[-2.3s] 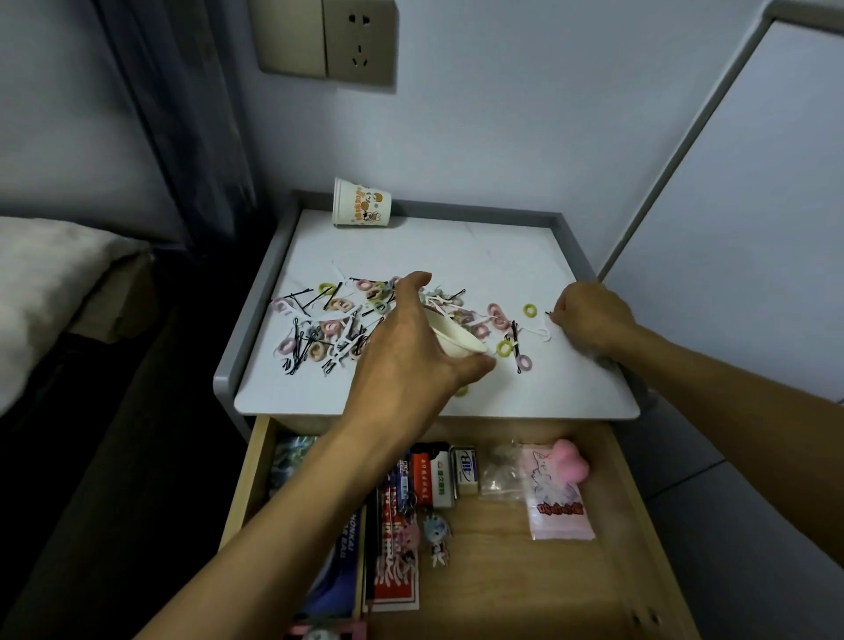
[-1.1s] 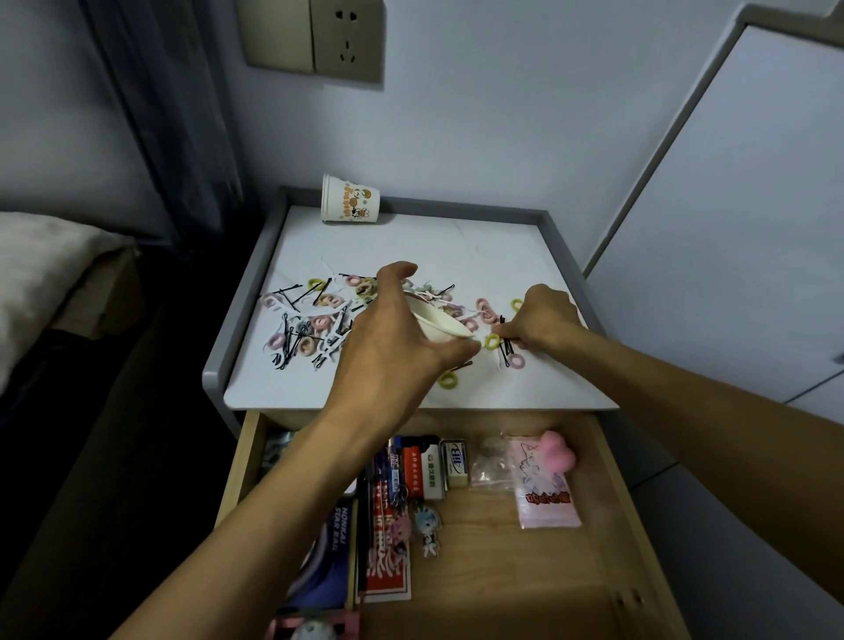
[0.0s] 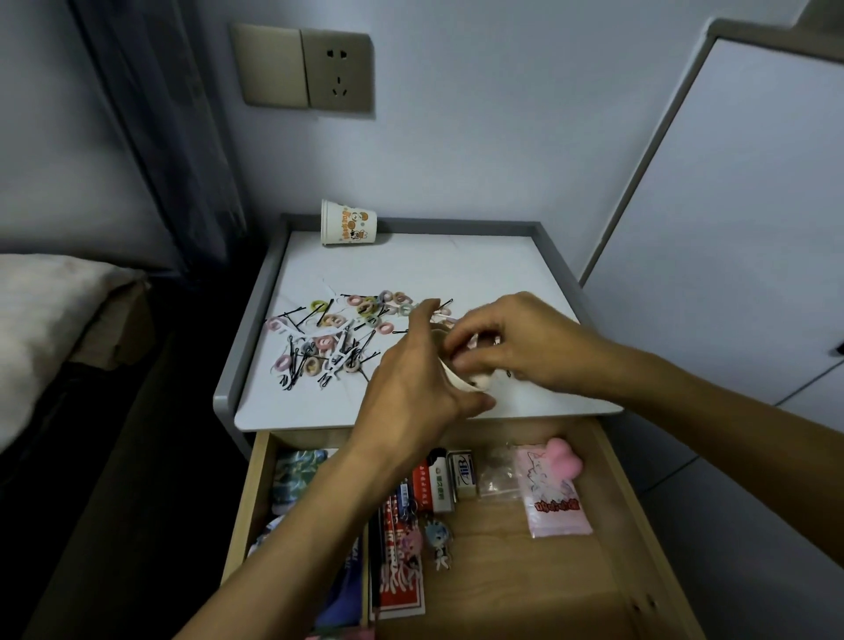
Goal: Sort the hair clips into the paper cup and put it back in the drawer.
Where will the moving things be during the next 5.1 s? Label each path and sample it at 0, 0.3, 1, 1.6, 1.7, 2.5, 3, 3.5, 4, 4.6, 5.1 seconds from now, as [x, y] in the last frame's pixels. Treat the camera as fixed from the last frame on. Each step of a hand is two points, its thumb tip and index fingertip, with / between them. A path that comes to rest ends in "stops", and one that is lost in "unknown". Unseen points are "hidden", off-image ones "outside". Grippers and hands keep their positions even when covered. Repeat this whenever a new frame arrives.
white paper cup: [456, 368] [408, 334] [405, 335] [407, 335] [400, 332] [365, 325] [369, 336] [405, 370] [436, 435] [407, 357] [365, 324]
yellow hair tie: [449, 393] [449, 393] [449, 393] [449, 393] [449, 393] [465, 541] [541, 613] [541, 613] [541, 613] hidden hidden
bunch of black hair pins: [503, 361] [502, 361] [513, 345] [514, 324] [514, 319] [426, 388] [423, 389] hidden hidden hidden hidden
left hand: [498, 403]/[444, 294] [456, 357]/[376, 270] [457, 351]/[372, 269] [456, 349]/[375, 268] [446, 346]/[367, 267] [415, 334]/[336, 263] [416, 349]/[342, 272] [455, 415]/[405, 300] [479, 484]/[431, 365] [455, 381]/[388, 295] [408, 333]/[337, 261]
right hand: [454, 362]/[441, 357] [489, 352]/[501, 353] [518, 343]/[526, 339] [516, 334]/[526, 334] [513, 327]/[519, 323] [438, 394]/[433, 382] [430, 387]/[429, 378] [409, 380]/[402, 378] [534, 594]/[521, 589] [492, 461]/[491, 456] [455, 346]/[458, 344]

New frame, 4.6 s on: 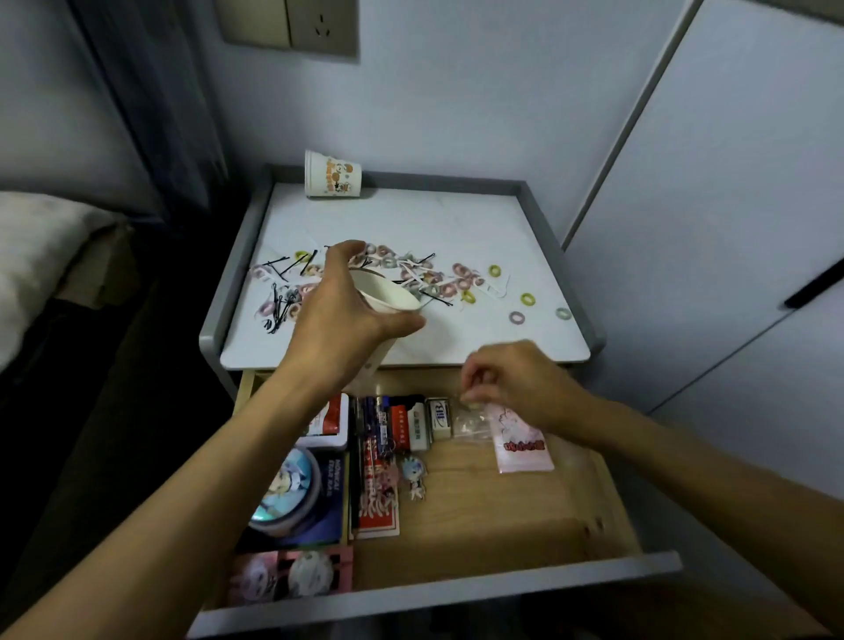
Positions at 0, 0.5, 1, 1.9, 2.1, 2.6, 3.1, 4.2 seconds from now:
white paper cup: [384, 297] [344, 266] [335, 254] [317, 250] [314, 246] [307, 246] stops
bunch of black hair pins: [427, 259] [427, 259] [427, 259] [435, 245] [433, 233] [385, 277] [409, 218] [305, 254]
left hand: [429, 319]/[367, 238] [386, 275]/[318, 204] [378, 261]/[308, 195] [360, 267]/[292, 195] [359, 263]/[288, 189] [351, 260]/[281, 190] [350, 257]/[280, 189] [350, 276]/[285, 182]
right hand: [463, 399]/[463, 394] [435, 297]/[437, 295] [446, 279]/[430, 268] [445, 250]/[440, 241] [439, 240]/[437, 236] [393, 277]/[395, 278] [412, 219]/[410, 224] [329, 248]/[325, 239]

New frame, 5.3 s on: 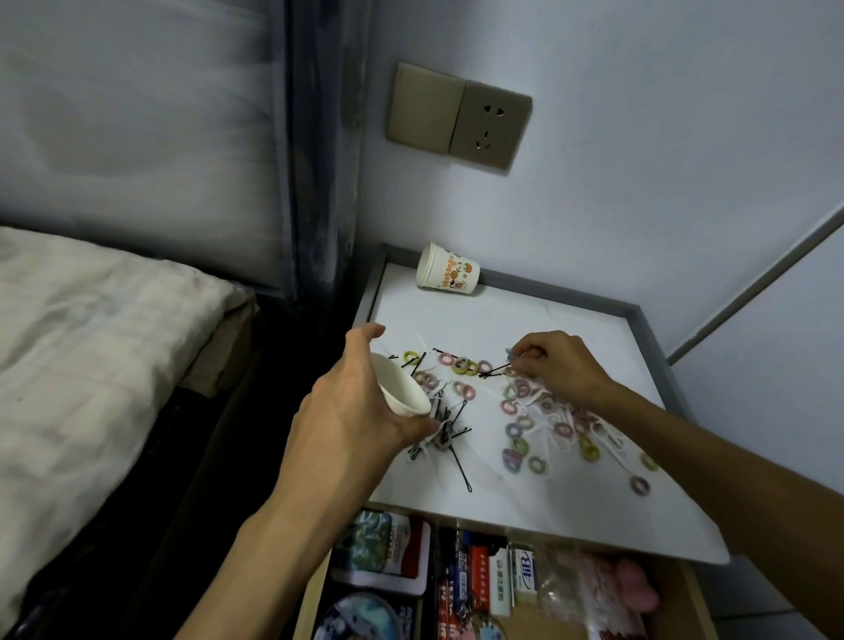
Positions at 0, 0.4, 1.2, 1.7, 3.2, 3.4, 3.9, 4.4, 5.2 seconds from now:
white paper cup: [400, 388] [408, 388] [407, 385] [405, 381] [389, 374] [388, 373] [422, 385] [412, 368] [411, 365]
bunch of black hair pins: [497, 371] [501, 376] [489, 334] [487, 327] [457, 330] [464, 318] hidden hidden hidden
left hand: [447, 422]/[384, 320] [454, 417]/[394, 320] [456, 416]/[393, 319] [454, 408]/[390, 313] [439, 400]/[373, 307] [438, 400]/[373, 306] [470, 407]/[410, 305] [467, 397]/[397, 299] [459, 392]/[394, 298]
right hand: [512, 361]/[511, 361] [504, 365]/[505, 356] [495, 341]/[488, 333] [485, 323]/[486, 323] [461, 337]/[459, 333] [467, 323]/[461, 317] [414, 373]/[398, 364] [466, 375]/[464, 365] [501, 369]/[497, 344]

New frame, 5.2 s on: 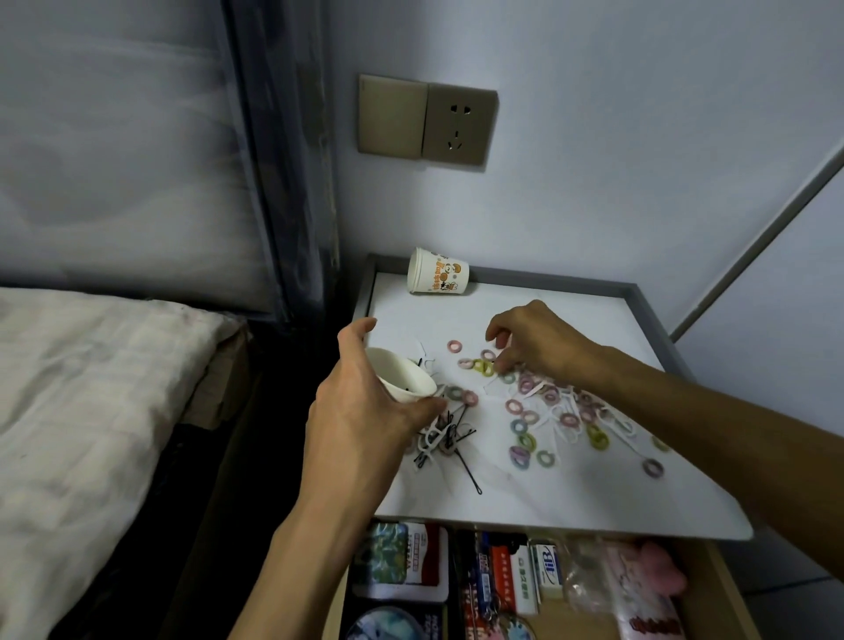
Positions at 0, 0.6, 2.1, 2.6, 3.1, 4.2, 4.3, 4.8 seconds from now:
white paper cup: [400, 377] [406, 384] [402, 376] [402, 378] [425, 376] [393, 363] stops
bunch of black hair pins: [470, 472] [468, 474] [463, 430] [470, 408] [425, 386] hidden hidden hidden
left hand: [451, 399]/[376, 312] [462, 399]/[378, 315] [458, 392]/[378, 310] [460, 399]/[381, 313] [476, 399]/[405, 308] [453, 383]/[368, 300] stops
right hand: [499, 367]/[493, 341] [456, 484]/[459, 442] [464, 440]/[471, 433] [494, 409]/[485, 412] [429, 346]/[417, 338] [482, 413]/[479, 403] [482, 415]/[482, 411] [488, 406]/[493, 405]

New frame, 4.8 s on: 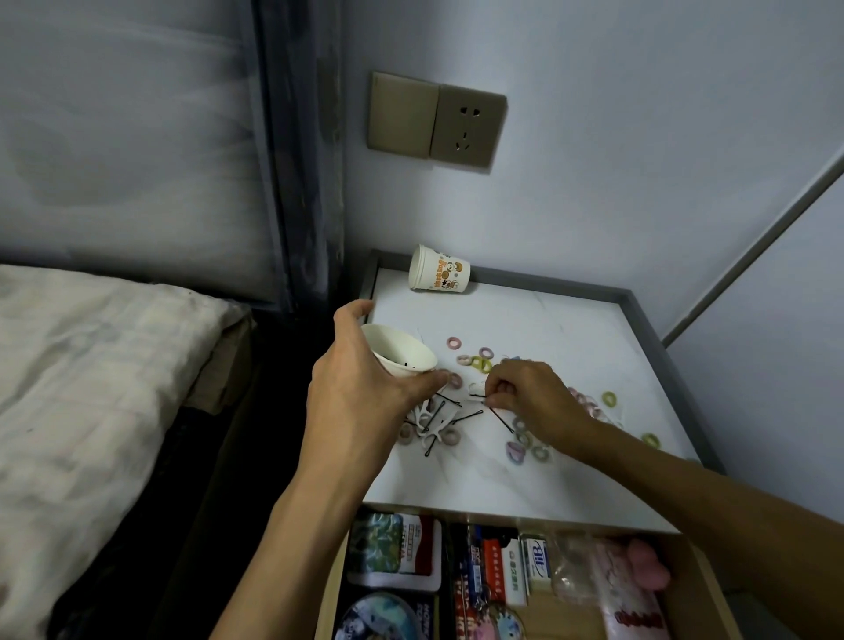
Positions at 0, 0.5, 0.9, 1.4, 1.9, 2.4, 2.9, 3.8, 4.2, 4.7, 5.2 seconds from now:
white paper cup: [398, 354] [403, 349] [403, 352] [396, 350] [396, 349] [405, 350] [418, 362] [383, 345] stops
bunch of black hair pins: [480, 396] [502, 374] [490, 403] [475, 397] [462, 420] [463, 421] [416, 364] hidden hidden hidden hidden
left hand: [458, 373]/[375, 294] [459, 370]/[379, 288] [459, 371]/[378, 289] [455, 368]/[374, 288] [453, 367]/[380, 291] [460, 366]/[388, 291] [467, 382]/[406, 290] [435, 365]/[359, 286] stops
right hand: [486, 402]/[491, 401] [511, 374]/[514, 380] [506, 412]/[515, 423] [500, 414]/[487, 407] [471, 412]/[470, 415] [495, 425]/[479, 414] [415, 353]/[411, 356] [457, 423]/[452, 422] [506, 401]/[504, 410] [450, 391]/[454, 394] [454, 396]/[452, 399]

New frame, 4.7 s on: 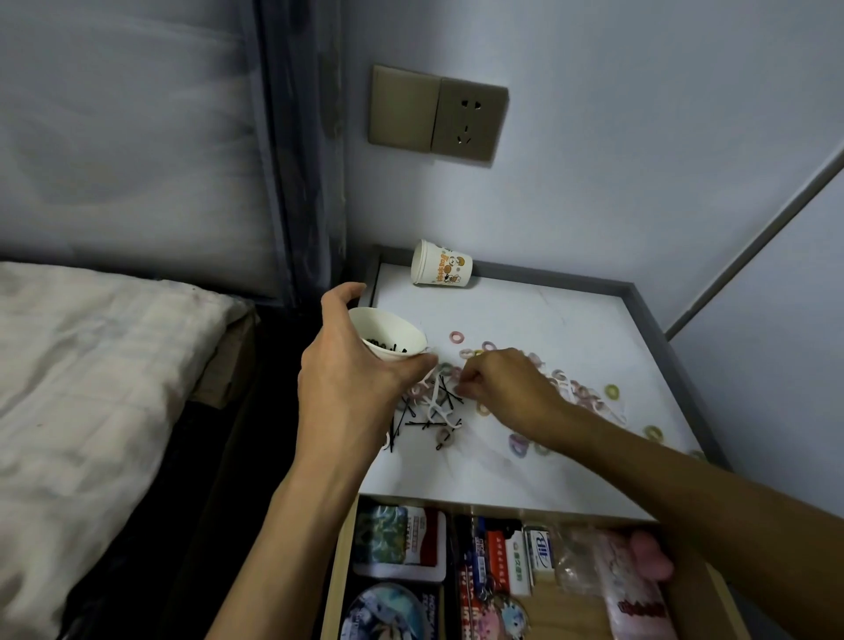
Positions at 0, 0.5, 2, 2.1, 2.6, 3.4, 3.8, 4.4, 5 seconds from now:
white paper cup: [386, 337] [386, 338] [387, 338] [387, 338] [398, 347] [366, 337] [366, 337] [369, 338] [359, 336]
bunch of black hair pins: [451, 393] [448, 389] [442, 434] [446, 433] [504, 390] [461, 402] [440, 407] [434, 416] [419, 411]
left hand: [440, 354]/[363, 279] [439, 357]/[364, 280] [438, 354]/[366, 281] [437, 355]/[365, 281] [450, 366]/[381, 288] [423, 358]/[345, 278] [422, 357]/[347, 279] [425, 357]/[348, 280] [413, 354]/[336, 277]
right hand: [454, 384]/[457, 388] [457, 390]/[455, 393] [449, 423]/[444, 421] [458, 425]/[456, 425] [514, 378]/[493, 376] [425, 398]/[423, 373] [443, 381]/[437, 374] [433, 427]/[428, 410] [436, 407]/[430, 401]

